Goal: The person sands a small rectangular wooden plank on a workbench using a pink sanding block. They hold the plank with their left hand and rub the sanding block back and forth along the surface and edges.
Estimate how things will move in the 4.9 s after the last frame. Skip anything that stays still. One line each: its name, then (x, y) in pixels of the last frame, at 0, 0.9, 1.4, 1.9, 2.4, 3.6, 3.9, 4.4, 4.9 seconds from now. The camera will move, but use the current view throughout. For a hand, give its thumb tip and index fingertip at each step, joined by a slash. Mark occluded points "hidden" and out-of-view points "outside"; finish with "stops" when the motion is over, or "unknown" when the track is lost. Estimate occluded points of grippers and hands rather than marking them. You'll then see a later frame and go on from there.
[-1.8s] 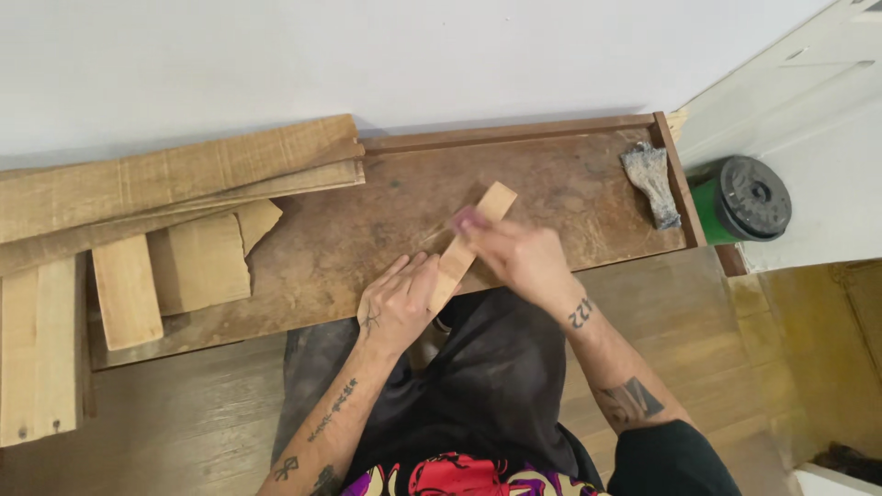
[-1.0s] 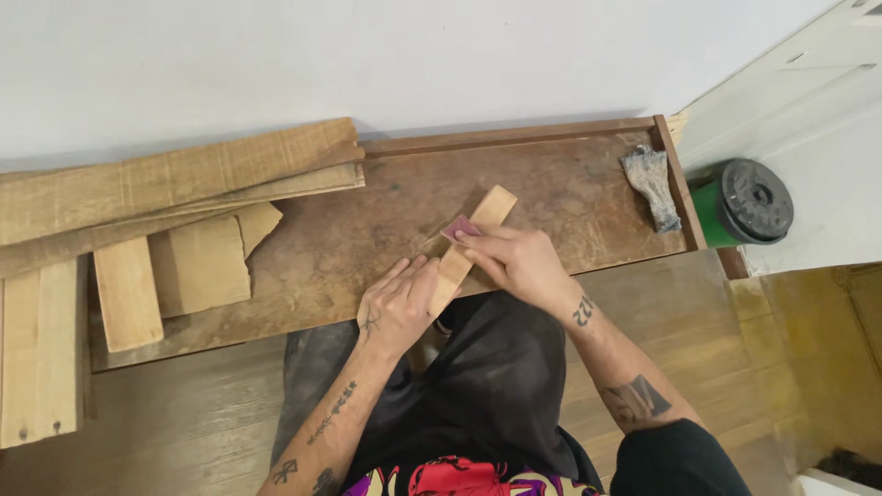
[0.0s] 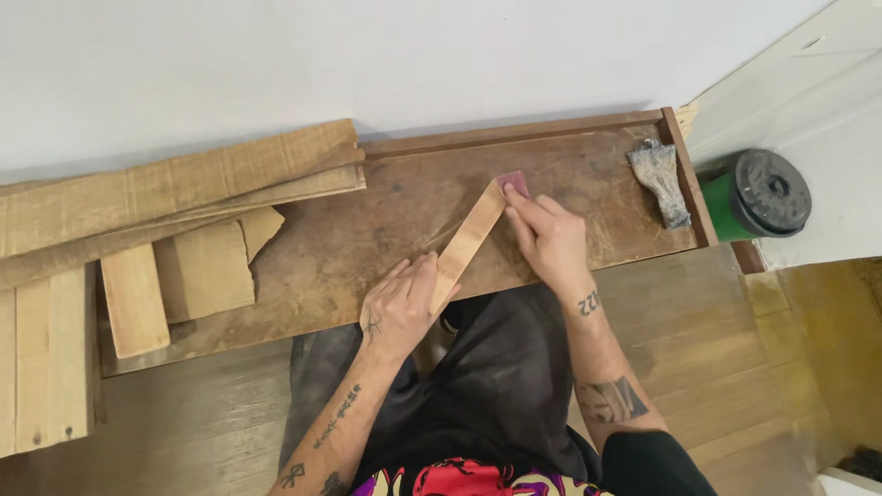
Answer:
pink sandpaper piece: (511, 186) (445, 238) (474, 198) (484, 185) (449, 226) (449, 219) (461, 223) (465, 222) (466, 210)
right hand: (504, 220)/(495, 200) (458, 252)/(447, 237) (477, 230)/(468, 214) (480, 220)/(470, 202) (460, 243)/(447, 229) (453, 238)/(441, 219) (463, 243)/(451, 224) (466, 240)/(455, 217) (466, 228)/(456, 202)

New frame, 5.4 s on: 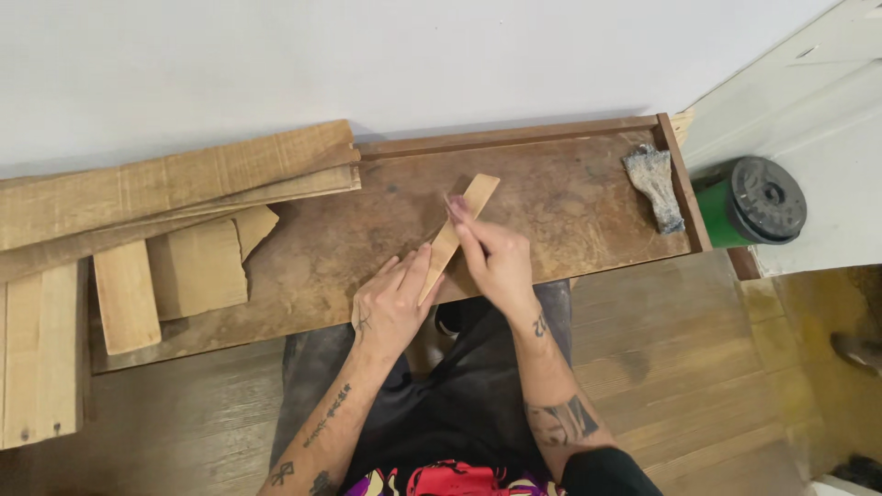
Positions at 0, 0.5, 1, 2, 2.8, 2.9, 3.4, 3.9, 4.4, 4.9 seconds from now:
pink sandpaper piece: (456, 207) (461, 216) (455, 242) (450, 230) (463, 196) (460, 185) (463, 195) (465, 198) (475, 200) (478, 201)
right hand: (453, 230)/(443, 208) (458, 234)/(447, 214) (455, 254)/(444, 234) (454, 247)/(441, 229) (471, 215)/(458, 201) (474, 206)/(460, 195) (468, 214)/(454, 193) (468, 217)/(456, 194) (476, 218)/(467, 194) (477, 216)/(471, 190)

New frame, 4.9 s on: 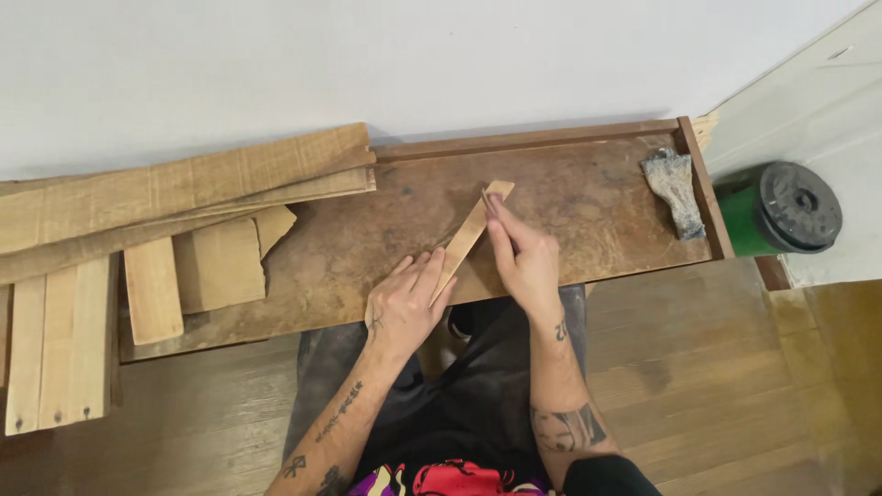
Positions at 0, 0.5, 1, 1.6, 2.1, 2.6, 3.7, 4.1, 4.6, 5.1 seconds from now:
pink sandpaper piece: (491, 201) (505, 190) (513, 183) (517, 159) (528, 160) (524, 173) (513, 190) (473, 216) (495, 200) (453, 238)
right hand: (490, 216)/(484, 190) (497, 207)/(493, 183) (507, 201)/(501, 177) (522, 183)/(517, 168) (528, 183)/(523, 160) (519, 193)/(516, 169) (512, 209)/(508, 185) (478, 242)/(472, 218) (487, 235)/(481, 209) (461, 264)/(453, 242)

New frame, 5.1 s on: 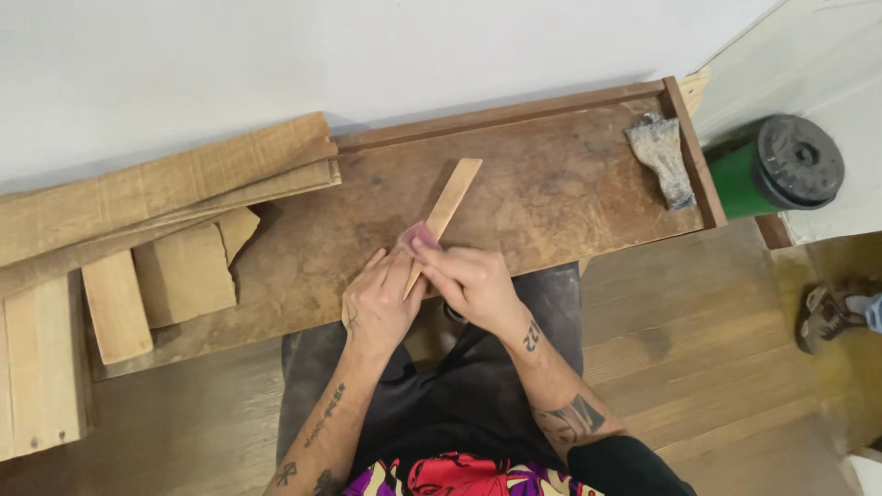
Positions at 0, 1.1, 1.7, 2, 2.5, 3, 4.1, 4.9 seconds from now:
small wooden plank: (437, 225) (427, 241) (425, 234) (422, 240) (423, 236) (426, 234) (422, 240) (423, 242)
pink sandpaper piece: (418, 238) (439, 210) (464, 176) (438, 182) (422, 214) (401, 242) (397, 248) (401, 251)
left hand: (421, 271)/(410, 250) (439, 301)/(410, 256) (420, 286)/(405, 254) (420, 285)/(387, 248) (423, 282)/(384, 244) (421, 283)/(372, 243) stops
right hand: (429, 264)/(417, 242) (445, 237)/(437, 214) (457, 212)/(452, 199) (442, 214)/(434, 201) (432, 234)/(424, 223) (412, 262)/(405, 253) (409, 259)/(400, 255) (417, 265)/(405, 252)

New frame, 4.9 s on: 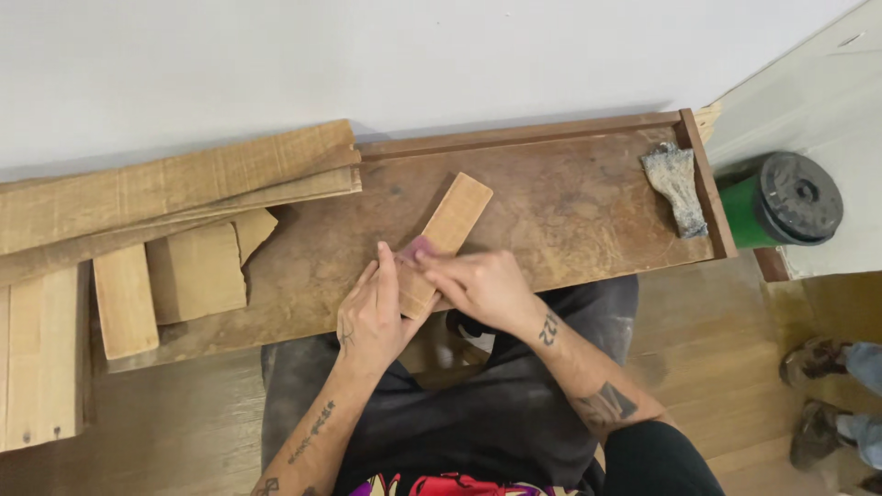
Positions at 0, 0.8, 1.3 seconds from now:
pink sandpaper piece: (418, 254) (447, 220) (456, 205)
right hand: (433, 269)/(422, 254) (447, 250)/(438, 235) (456, 240)/(446, 227)

